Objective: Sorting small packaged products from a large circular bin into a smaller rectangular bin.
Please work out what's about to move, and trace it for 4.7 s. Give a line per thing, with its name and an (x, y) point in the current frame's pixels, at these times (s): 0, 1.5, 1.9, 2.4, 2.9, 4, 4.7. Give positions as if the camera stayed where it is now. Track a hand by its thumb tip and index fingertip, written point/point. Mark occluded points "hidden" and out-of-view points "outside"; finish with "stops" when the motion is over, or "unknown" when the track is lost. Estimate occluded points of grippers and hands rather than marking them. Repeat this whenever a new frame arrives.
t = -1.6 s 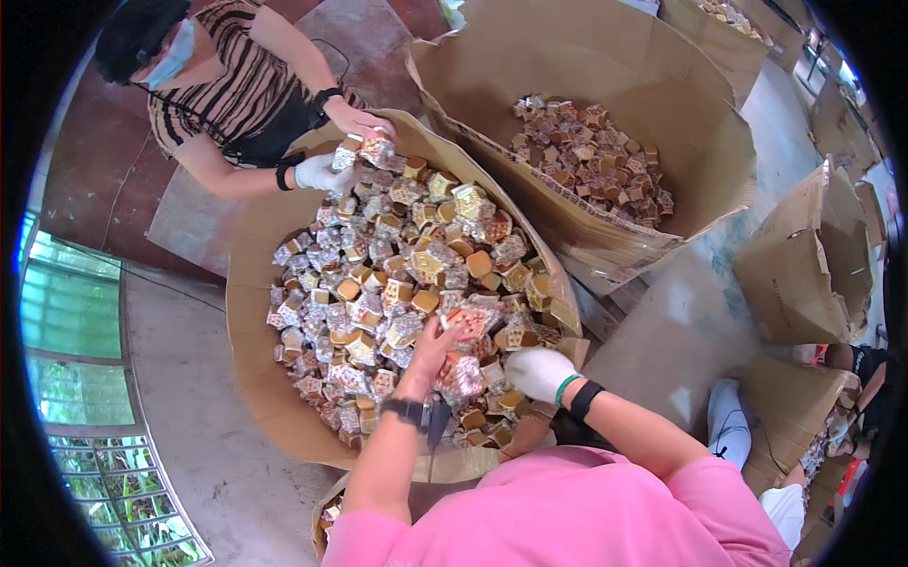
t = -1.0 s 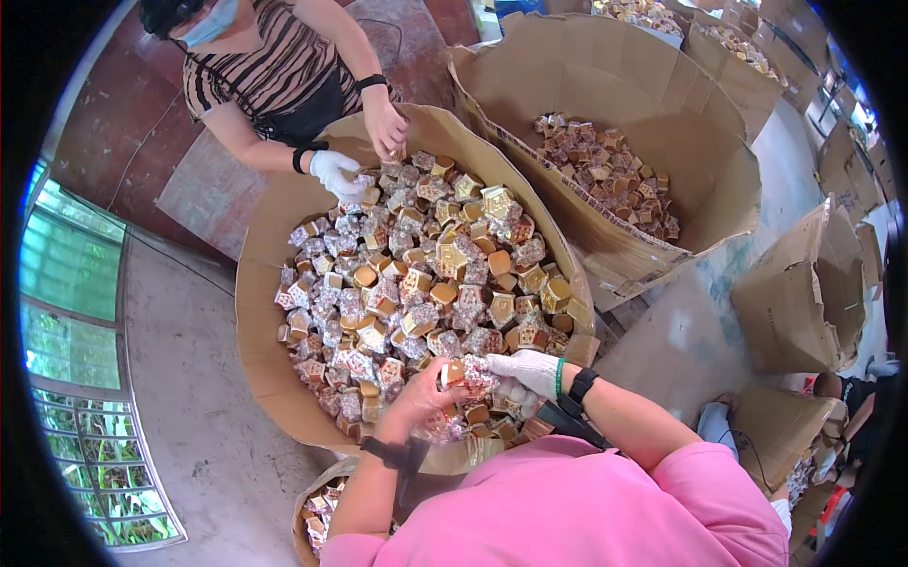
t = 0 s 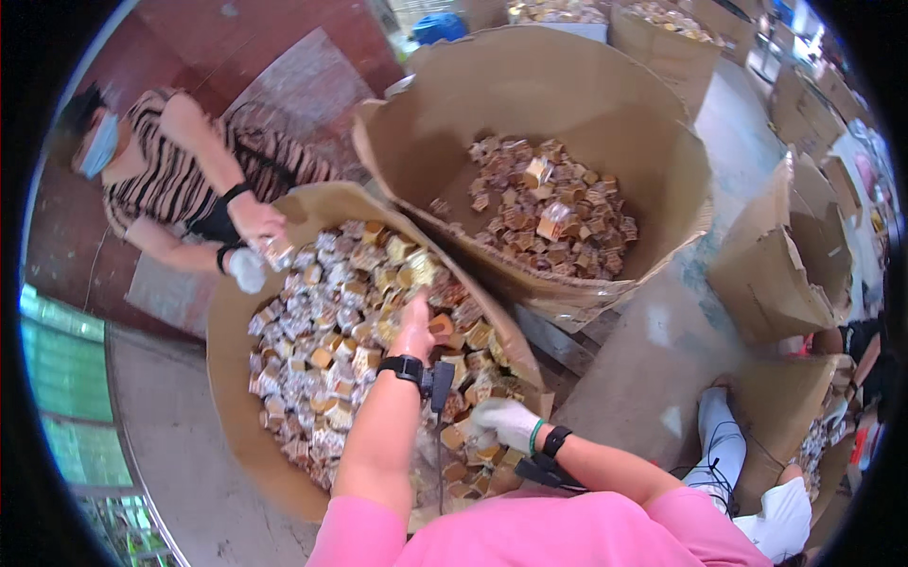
wrapped house-shaped tin: hidden (395, 435) (403, 446) (408, 454) (505, 203) hidden hidden
wrapped house-shaped tin: hidden hidden hidden hidden hidden (446, 367) (464, 388)
left hand: (423, 284)/(423, 296) (378, 422)/(389, 417) (383, 425)/(403, 425) (397, 428)/(408, 435) (394, 320)/(407, 305) (439, 362)/(424, 350) (463, 391)/(452, 376)
right hand: (475, 416)/(474, 421) (423, 446)/(431, 447) (423, 472)/(440, 455) (434, 482)/(441, 475) (474, 451)/(477, 448) stops

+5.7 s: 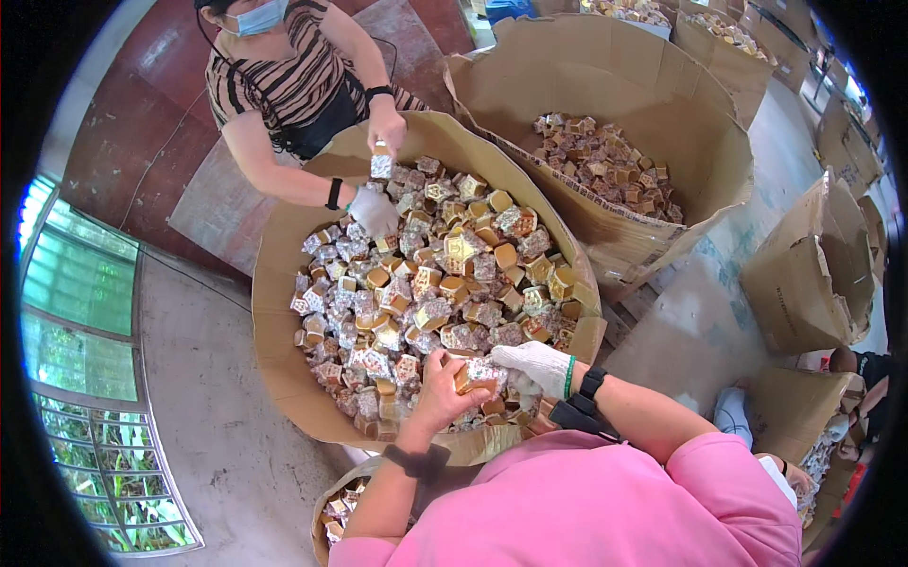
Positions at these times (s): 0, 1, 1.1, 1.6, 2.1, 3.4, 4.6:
wrapped house-shaped tin: (480, 376) (441, 341) (446, 342) (432, 331) (432, 346) hidden hidden
wrapped house-shaped tin: hidden hidden hidden hidden hidden (518, 355) (471, 384)
left hand: (487, 398)/(466, 366) (413, 335)/(444, 329) (422, 336)/(449, 332) (412, 332)/(435, 325) (411, 341)/(437, 329) (514, 340)/(514, 347) (467, 366)/(477, 370)
right hand: (495, 355)/(516, 374) (493, 348)/(495, 365) (488, 348)/(491, 370) (484, 361)/(500, 372) (476, 339)/(481, 351) (535, 345)/(536, 342) (487, 406)/(501, 398)

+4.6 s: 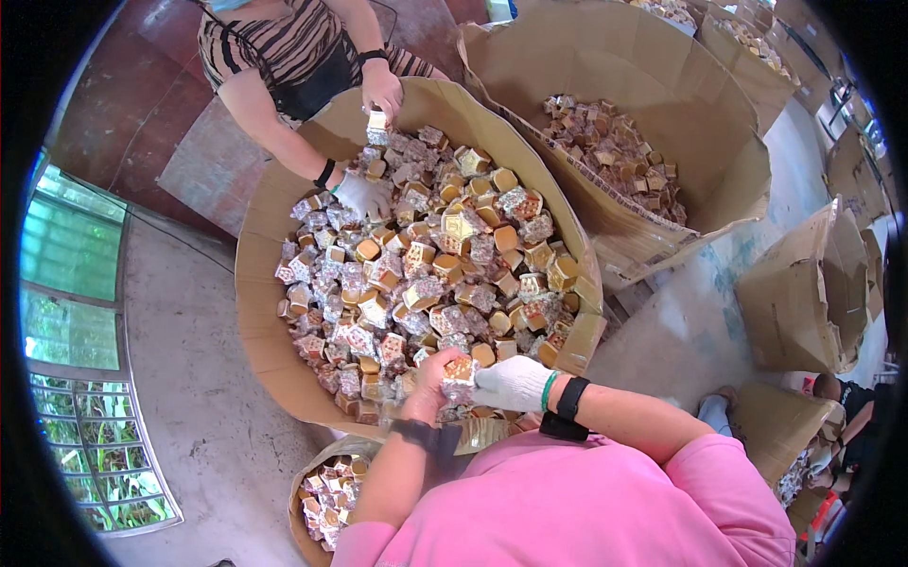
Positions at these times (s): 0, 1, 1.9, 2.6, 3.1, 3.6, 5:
wrapped house-shaped tin: (460, 371) (506, 352) (470, 384) (649, 199) hidden hidden hidden
wrapped house-shaped tin: hidden (515, 314) (465, 326) (629, 111) hidden hidden hidden
left hand: (456, 351)/(467, 356) (515, 316)/(512, 316) (443, 323)/(463, 317) (467, 200)/(464, 197) (442, 238)/(434, 217) (485, 288)/(471, 270) (426, 304)/(401, 290)
right hand: (475, 397)/(489, 389) (534, 380)/(531, 380) (500, 303)/(505, 328) (531, 327)/(528, 335) (522, 342)/(526, 354) (527, 337)/(521, 338) (542, 337)/(536, 343)

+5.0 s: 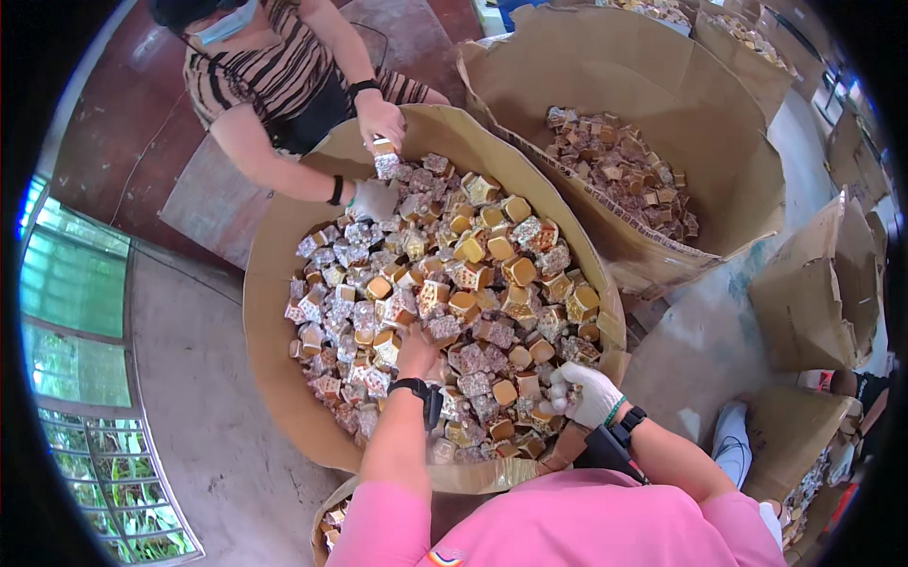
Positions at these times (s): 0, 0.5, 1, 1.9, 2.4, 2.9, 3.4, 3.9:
wrapped house-shaped tin: hidden (478, 360) (490, 398) (599, 250) hidden hidden hidden hidden
wrapped house-shaped tin: hidden hidden hidden hidden hidden hidden (457, 376) (473, 400)
left hand: (442, 340)/(415, 326) (469, 378)/(452, 355) (482, 417)/(470, 392) (501, 239)/(526, 233) (460, 362)/(448, 362) (473, 349)/(457, 349) (442, 365)/(448, 362) (463, 376)/(467, 379)
right hand: (564, 373)/(558, 379) (548, 378)/(550, 383) (510, 387)/(525, 408) (543, 373)/(537, 371) (550, 382)/(546, 381) (550, 386)/(547, 387) (521, 401)/(522, 399) (490, 437)/(508, 426)

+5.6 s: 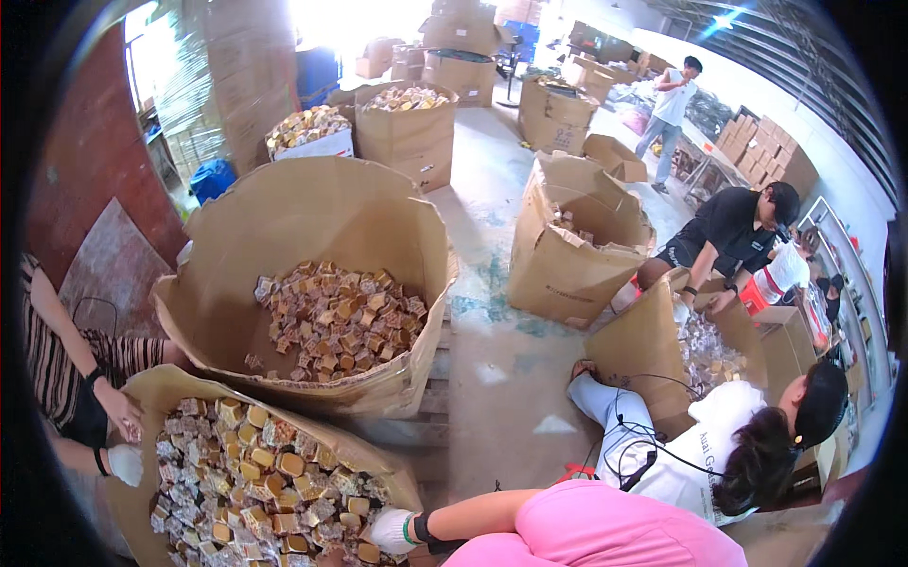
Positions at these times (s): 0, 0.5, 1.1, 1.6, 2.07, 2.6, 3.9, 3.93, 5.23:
wrapped house-shaped tin: hidden hidden outside outside outside hidden outside outside (294, 516)
wrapped house-shaped tin: hidden hidden hidden hidden hidden hidden outside outside (271, 483)
left hand: (340, 552)/(341, 554) (330, 565)/outside outside outside outside (371, 563)/(366, 550) outside/(335, 566) outside (248, 490)/(266, 477)
right hand: (387, 545)/(388, 541) (369, 564)/(368, 553) outside outside (389, 530)/(383, 534) (402, 524)/(398, 523) outside/(360, 549) outside/(362, 553) (386, 552)/(382, 549)

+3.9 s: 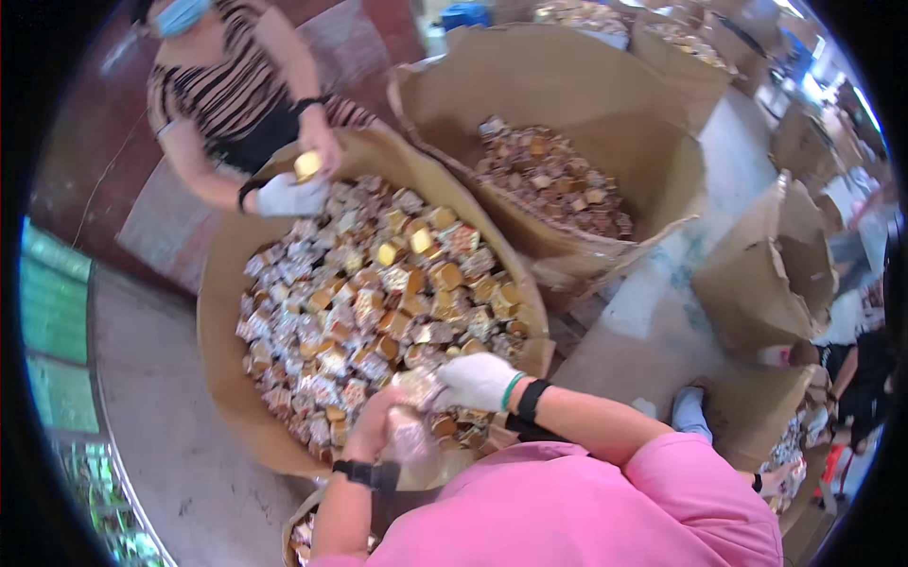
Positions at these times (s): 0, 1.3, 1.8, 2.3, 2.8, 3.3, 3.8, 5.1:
wrapped house-shaped tin: (409, 434) (427, 315) hidden hidden hidden hidden hidden hidden
wrapped house-shaped tin: (417, 387) (430, 274) hidden hidden hidden hidden hidden hidden
wrapped house-shaped tin: hidden hidden hidden hidden hidden (404, 391) (399, 402) (475, 213)
left hand: (402, 394)/(414, 386) (404, 268)/(429, 267) (433, 233)/(442, 241) (417, 364)/(411, 344) (393, 403)/(376, 390) (387, 382)/(389, 380) (390, 376)/(402, 380) (405, 232)/(431, 231)
right hand: (443, 403)/(455, 387) (466, 401)/(465, 396) (465, 404)/(464, 395) (465, 403)/(467, 400) (493, 402)/(503, 401) (476, 394)/(480, 390) (414, 390)/(425, 400) (477, 411)/(476, 408)

